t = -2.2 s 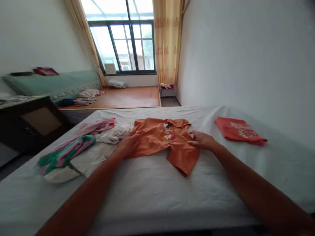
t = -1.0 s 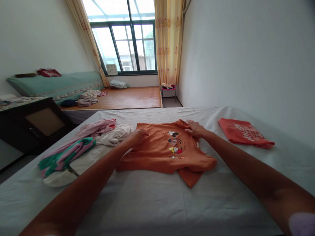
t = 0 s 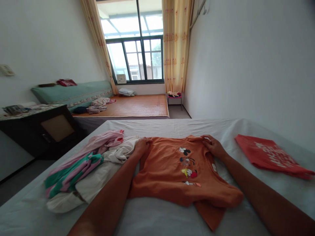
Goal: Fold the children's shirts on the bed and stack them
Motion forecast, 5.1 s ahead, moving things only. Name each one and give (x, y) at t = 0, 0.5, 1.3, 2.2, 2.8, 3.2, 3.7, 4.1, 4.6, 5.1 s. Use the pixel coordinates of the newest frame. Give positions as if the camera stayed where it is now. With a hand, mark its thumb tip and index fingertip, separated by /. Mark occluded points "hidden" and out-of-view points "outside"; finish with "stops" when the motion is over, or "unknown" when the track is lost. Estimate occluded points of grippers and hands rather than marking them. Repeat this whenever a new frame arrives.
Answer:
orange cartoon-print T-shirt: (177, 169) (177, 166) (179, 171) (181, 166) (181, 158) (181, 165) (178, 162) (178, 161) (178, 170) (175, 168)
left hand: (148, 143)/(153, 141) (153, 145)/(158, 142) (133, 207)/(144, 201) (142, 168)/(145, 166) (144, 158)/(148, 151) (141, 163)/(142, 161) (146, 149)/(148, 147) (148, 141)/(150, 138) (140, 172)/(145, 172) (143, 154)/(146, 155)
right hand: (202, 141)/(201, 137) (195, 145)/(191, 142) (238, 210)/(218, 199) (223, 174)/(217, 172) (220, 168)/(212, 159) (216, 158)/(214, 158) (204, 145)/(204, 144) (197, 145)/(198, 144) (222, 184)/(217, 181) (199, 156)/(195, 154)

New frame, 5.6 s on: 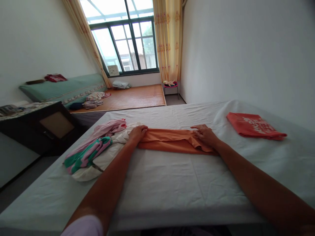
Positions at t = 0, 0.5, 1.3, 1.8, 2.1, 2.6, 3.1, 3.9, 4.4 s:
orange cartoon-print T-shirt: (173, 141) (173, 142) (176, 142) (175, 140) (173, 140) (180, 141) (191, 141) (216, 143) (212, 143)
left hand: (146, 130)/(147, 129) (147, 143)/(153, 138) (151, 138)/(154, 138) (146, 130)/(150, 127) (140, 138)/(147, 131) (150, 136)/(150, 135) (148, 136)/(144, 135) (184, 136)/(182, 132) (172, 139)/(166, 129)
right hand: (194, 132)/(190, 129) (191, 136)/(188, 134) (192, 136)/(189, 135) (192, 135)/(189, 132) (192, 135)/(188, 133) (197, 135)/(194, 130) (207, 127)/(203, 126) (208, 127)/(203, 126) (211, 124)/(206, 123)

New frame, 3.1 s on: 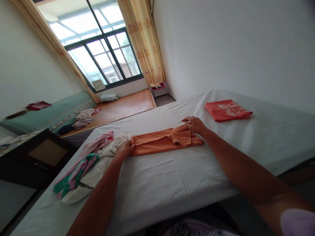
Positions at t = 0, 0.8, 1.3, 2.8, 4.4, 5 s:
orange cartoon-print T-shirt: (165, 140) (181, 137) (179, 138) (165, 140) hidden (226, 111)
left hand: (134, 143)/(132, 144) (165, 136)/(164, 133) (156, 141)/(150, 133) (164, 139)/(161, 132) (156, 139)/(157, 135) (132, 142)/(134, 139)
right hand: (185, 122)/(182, 122) (185, 122)/(182, 122) (187, 119)/(184, 119) (170, 142)/(172, 147) unknown

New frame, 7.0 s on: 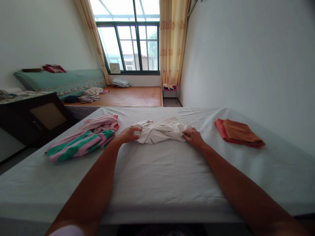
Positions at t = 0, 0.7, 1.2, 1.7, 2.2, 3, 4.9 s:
white cartoon-print T-shirt: (161, 132) (162, 145) (170, 135) (174, 136) (170, 142) (170, 143) (182, 128)
left hand: (140, 137)/(142, 132) (131, 128)/(131, 123) (134, 135)/(133, 128) (153, 147)/(157, 147) (147, 159)/(150, 158) (141, 141)/(144, 134) unknown
right hand: (183, 135)/(180, 132) (188, 131)/(188, 127) unknown

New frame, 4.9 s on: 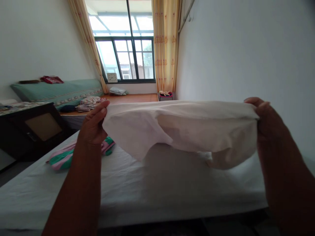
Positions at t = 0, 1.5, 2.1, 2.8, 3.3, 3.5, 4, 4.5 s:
white cartoon-print T-shirt: (180, 130) (161, 143) (165, 132) (165, 131) (166, 134) (166, 134) (167, 137) (166, 137)
right hand: (247, 107)/(237, 108) (208, 160)/(201, 159) (196, 129)/(198, 127) (198, 138)/(196, 138) (201, 146)/(200, 148) (202, 147)/(202, 149) (196, 137)/(198, 141) (193, 140)/(194, 140)

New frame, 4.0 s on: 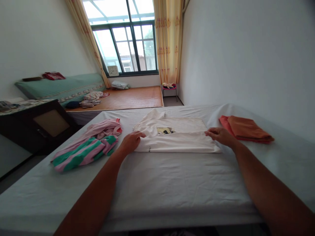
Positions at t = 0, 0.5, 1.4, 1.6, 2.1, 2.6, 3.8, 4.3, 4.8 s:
white cartoon-print T-shirt: (172, 134) (171, 134) (164, 137) (164, 137) (167, 135) (172, 132) (169, 136) (168, 139) (170, 135)
left hand: (139, 138)/(145, 136) (152, 146)/(156, 140) (147, 144)/(147, 137) (143, 142)/(142, 136) (134, 141)/(136, 131) (138, 139)/(144, 134) (150, 128)/(150, 124) (140, 127)/(139, 124) (160, 134)/(160, 129)
right hand: (205, 135)/(207, 138) (201, 137)/(202, 138) (142, 128)/(144, 125) (141, 128)/(141, 125) (156, 138)/(149, 131) (155, 142)/(150, 138) (181, 125)/(181, 121) (191, 123)/(193, 120) (165, 137)/(162, 131)

